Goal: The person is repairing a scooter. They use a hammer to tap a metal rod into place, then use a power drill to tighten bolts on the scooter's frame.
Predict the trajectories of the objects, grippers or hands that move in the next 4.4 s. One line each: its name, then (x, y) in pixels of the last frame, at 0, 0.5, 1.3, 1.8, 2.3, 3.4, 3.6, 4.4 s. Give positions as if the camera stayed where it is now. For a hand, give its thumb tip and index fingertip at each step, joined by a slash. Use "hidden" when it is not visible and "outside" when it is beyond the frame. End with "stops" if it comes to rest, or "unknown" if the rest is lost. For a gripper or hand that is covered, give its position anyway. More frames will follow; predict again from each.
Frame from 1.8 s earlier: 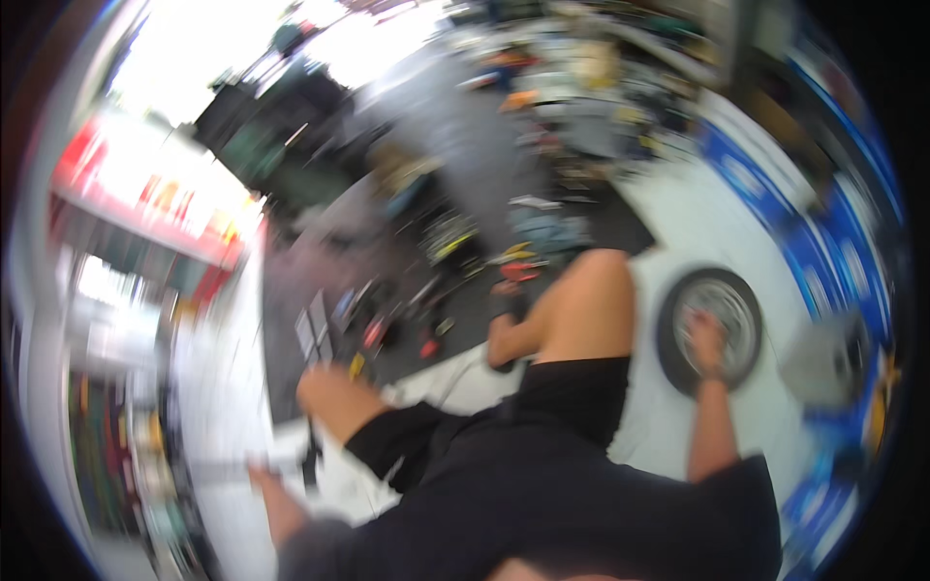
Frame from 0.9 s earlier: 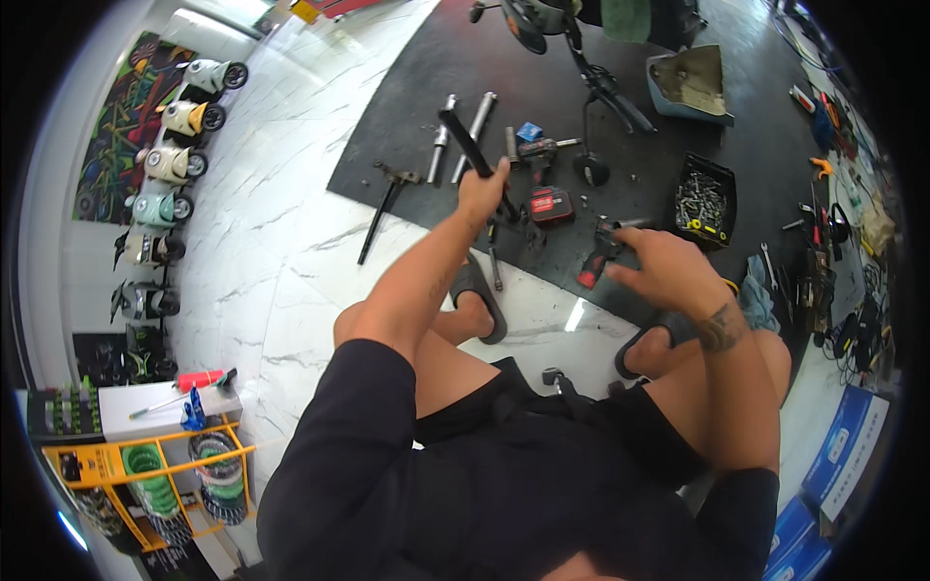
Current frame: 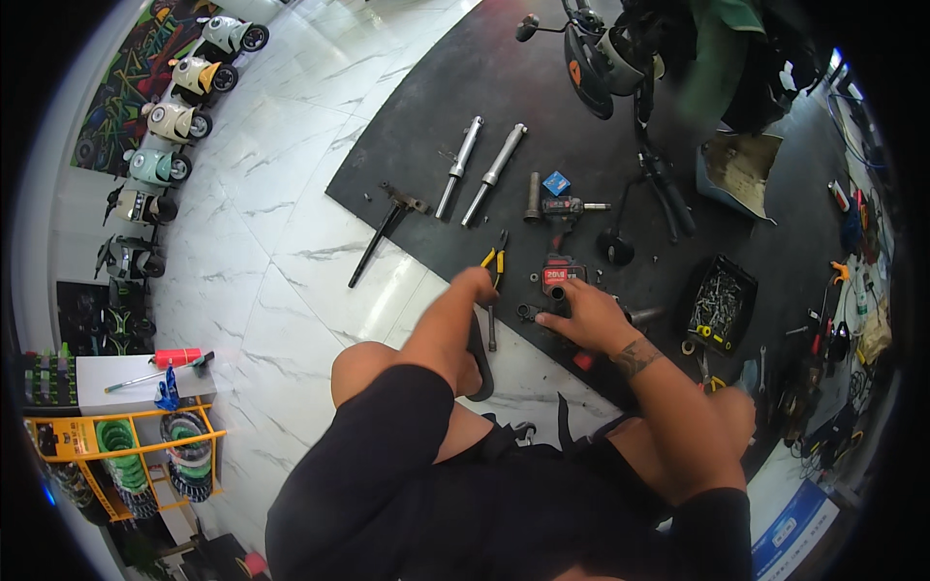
black steering stem with fork yoke: (558, 305) (553, 327) (562, 308) (558, 317) (595, 330) (698, 371) (695, 368) (700, 385)
silver fork shock tube: (496, 173) (495, 167) (498, 173) (489, 150) (474, 243) (545, 346) (546, 351) (553, 341)
left hand: (494, 298)/(485, 286) (485, 225)/(464, 212) (496, 231)/(485, 229) (471, 181)/(460, 187) (445, 203)/(435, 190) (554, 312)/(559, 298) (552, 323)/(558, 309) (564, 324)/(559, 307)
right hand: (543, 323)/(556, 292) (543, 332)/(543, 319) (551, 317)/(557, 304) (543, 315)/(552, 311) (582, 331)/(591, 323) (699, 331)/(685, 318) (688, 330)/(676, 320) (700, 340)/(686, 327)

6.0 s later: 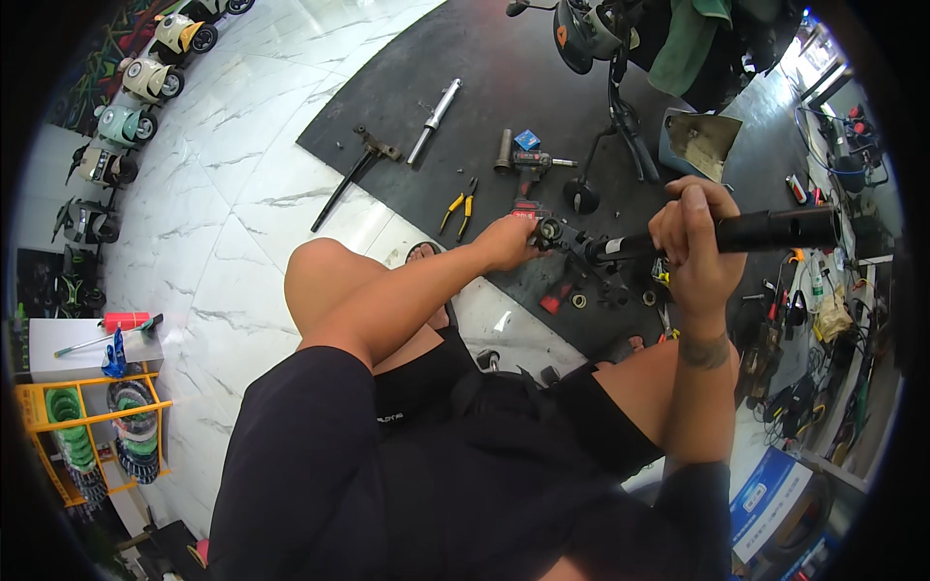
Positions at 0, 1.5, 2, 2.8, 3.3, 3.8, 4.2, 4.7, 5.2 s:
black steering stem with fork yoke: (668, 240) (583, 157) (589, 149) (517, 126) (521, 146) (575, 158) (601, 121) (541, 105) (450, 121)
silver fork shock tube: (538, 240) (507, 226) (479, 213) (524, 253) (551, 262) (559, 226) (565, 200) (616, 224) (527, 232)
light blue rag: (725, 336) (725, 336) (725, 336) (725, 336) (725, 336) (725, 336) (725, 336) (708, 361) (700, 436)
left hand: (546, 252)/(544, 239) (537, 191)/(532, 198) (537, 152)/(542, 150) (408, 93)/(534, 101) (533, 113)/(566, 78) (668, 77)/(669, 80) (660, 73)/(667, 78) (508, 9)/(533, 23) (397, 14)/(397, 28)
right hand: (698, 182)/(675, 178) (533, 111)/(523, 109) (532, 113)/(540, 91) (484, 136)/(560, 50) (599, 250)/(604, 252) (743, 366)/(745, 367) (767, 368)/(766, 369) (664, 384)/(694, 372) (670, 443)/(671, 454)

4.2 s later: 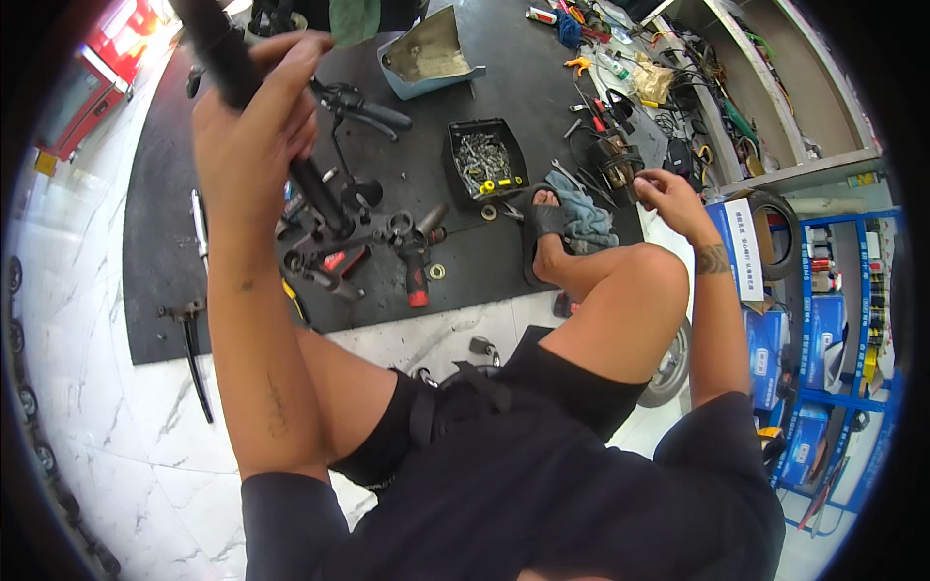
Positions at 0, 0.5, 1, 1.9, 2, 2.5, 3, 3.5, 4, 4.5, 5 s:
black steering stem with fork yoke: (291, 160) (240, 190) (202, 260) (191, 276) (190, 278) (183, 289) (173, 246) (194, 187) (200, 241) (230, 303) (285, 315)
silver fork shock tube: (323, 279) (401, 208) (343, 272) (344, 282) (344, 283) (345, 288) (344, 264) (350, 254) (377, 427) (344, 466) (348, 478)
yellow-handled hammer: hidden (652, 100) (652, 100) (644, 113) (639, 117) (645, 123) (683, 70) (589, 104) (516, 40) (403, 228) (340, 285)
light blue rag: (581, 212) (577, 218) (629, 267) hidden hidden hidden (656, 197) hidden hidden hidden hidden
left hand: (307, 53)/(324, 46) (138, 143)/(169, 127) (87, 224)/(96, 236) (122, 111)/(139, 120) (118, 107)/(135, 117) (64, 251)/(85, 269) (92, 201)/(109, 212) (150, 101)/(159, 104) unknown
right hand: (639, 181)/(638, 179) (564, 257)/(578, 226) (614, 288)/(623, 294) (624, 112)/(634, 116) (621, 114)/(629, 120) (635, 117)/(638, 121) (684, 79)/(689, 75) (583, 112)/(590, 112) (546, 67)/(566, 70) (431, 258)/(463, 244) (356, 295)/(404, 268)

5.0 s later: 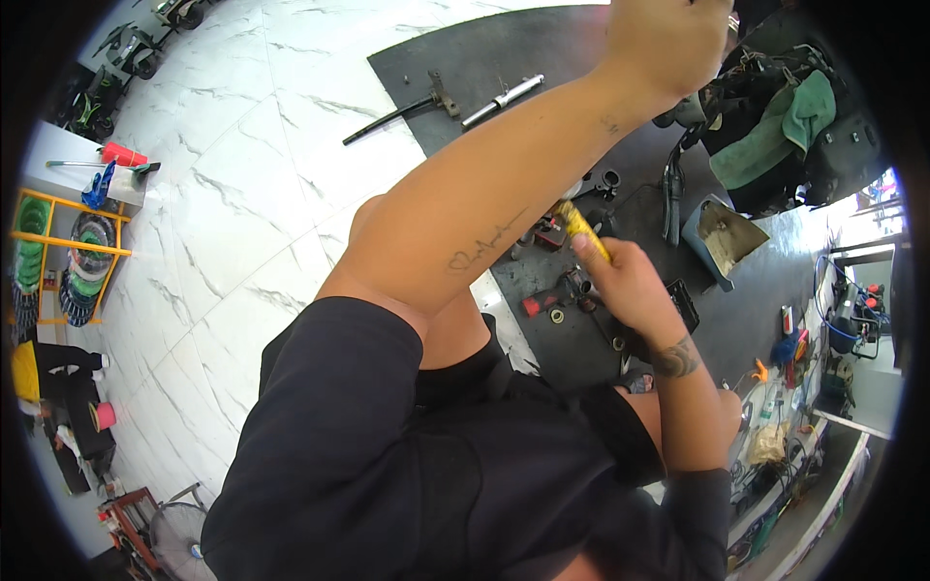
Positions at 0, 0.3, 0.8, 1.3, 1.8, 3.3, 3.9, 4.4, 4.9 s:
black steering stem with fork yoke: (596, 186) (599, 194) (614, 191) (631, 164) (654, 131) (623, 186) (624, 131) (624, 132) (638, 156)
silver fork shock tube: (514, 251) (524, 256) (539, 263) (551, 248) (533, 240) (547, 237) (523, 238) (520, 227) (529, 232)
yellow-handled hammer: (577, 227) (572, 239) (580, 225) (601, 206) (630, 188) (599, 215) (553, 238) (595, 184) (596, 234)
left hand: outside/(709, 40) outside/(711, 41) (735, 9)/(715, 60) (745, 23)/(718, 62) (770, 32)/(745, 61) (765, 75)/(745, 81) (754, 45)/(734, 58) (745, 32)/(727, 59) (779, 69)/(756, 90)
right hand: (578, 241)/(597, 275) (565, 234)/(587, 268) (573, 218)/(590, 249) (598, 217)/(609, 251) (635, 219)/(636, 261) (589, 214)/(603, 252) (563, 245)/(588, 278) (602, 193)/(614, 245) (605, 252)/(608, 296)

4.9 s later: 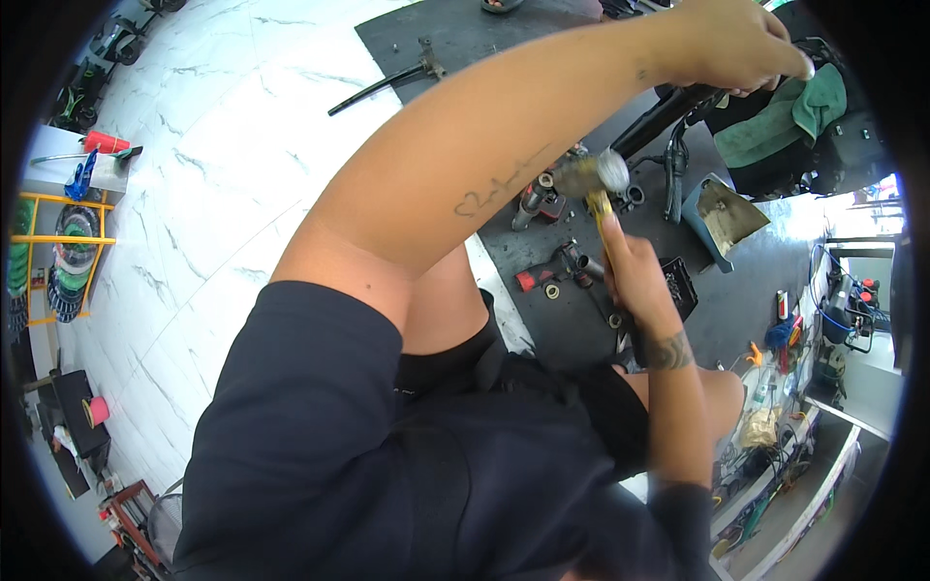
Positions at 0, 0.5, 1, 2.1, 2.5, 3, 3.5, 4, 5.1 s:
black steering stem with fork yoke: (654, 123) (665, 121) (659, 105) (688, 104) (705, 159) (723, 156) (727, 160) (696, 137) (711, 161)
silver fork shock tube: (530, 202) (594, 166) (612, 155) (612, 187) (610, 231) (613, 219) hidden hidden hidden
yellow-handled hammer: (600, 206) (560, 326) stops
left hand: (808, 52)/(783, 70) (795, 48)/(763, 66) outside/(728, 25) (763, 62)/(737, 78) (693, 115)/(687, 43) (351, 127)/(346, 129) (407, 217)/(398, 215) (422, 170)/(417, 177) (842, 204)/(827, 192)
right hand: (609, 226)/(610, 274) (569, 345)/(579, 339) (574, 325)/(576, 324) (668, 201)/(666, 199) (691, 106)/(686, 123) (713, 106)/(710, 142) (698, 123)/(695, 145) (670, 97)/(675, 125) (665, 125)/(676, 109)

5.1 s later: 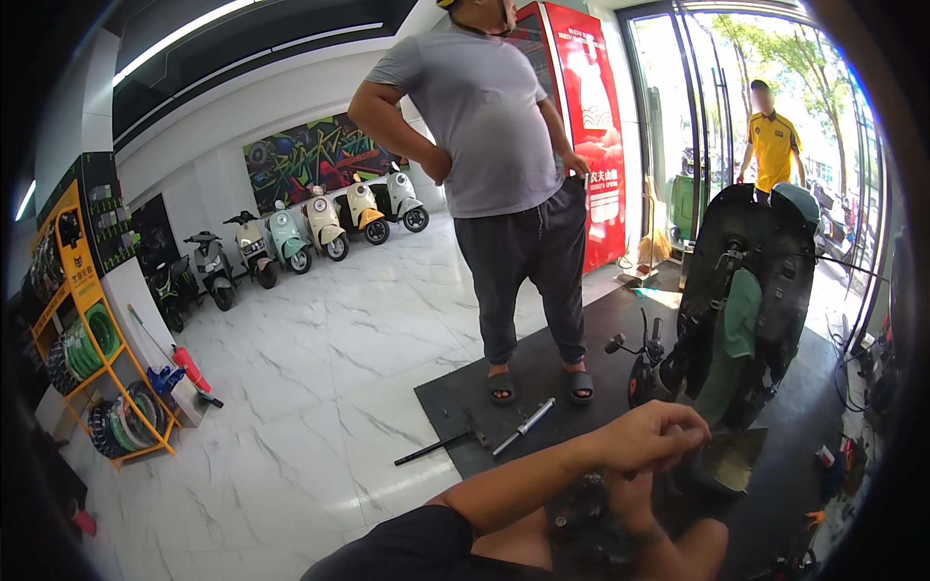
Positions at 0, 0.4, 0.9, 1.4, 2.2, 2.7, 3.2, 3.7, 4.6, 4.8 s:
black steering stem with fork yoke: (628, 476) (632, 486) (627, 499) (622, 499) (598, 461) (597, 462) (620, 460) (629, 487) stops
silver fork shock tube: hidden hidden hidden hidden (528, 473) (524, 470) (550, 494) (569, 531) stops
silver fork shock tube: (523, 427) (523, 427) (523, 427) (523, 427) (523, 430) (529, 433) (484, 454) (522, 546) (573, 553) (575, 555)
left hand: (700, 447)/(702, 441) (703, 448)/(700, 438) (693, 466)/(692, 453) (669, 469)/(677, 460) (496, 460)/(491, 457) (514, 458)/(507, 460) (485, 439)/(474, 442) (531, 530)/(518, 524) (577, 557)/(577, 546) (576, 560)/(573, 553)
right hand: (610, 461)/(618, 445) (610, 465)/(616, 441) (600, 479)/(611, 453) (592, 475)/(599, 457) (617, 442)/(629, 458) (617, 439)/(630, 457) (610, 434)/(619, 453) (632, 428)/(632, 449) (619, 441)/(627, 465) (623, 432)/(629, 458)

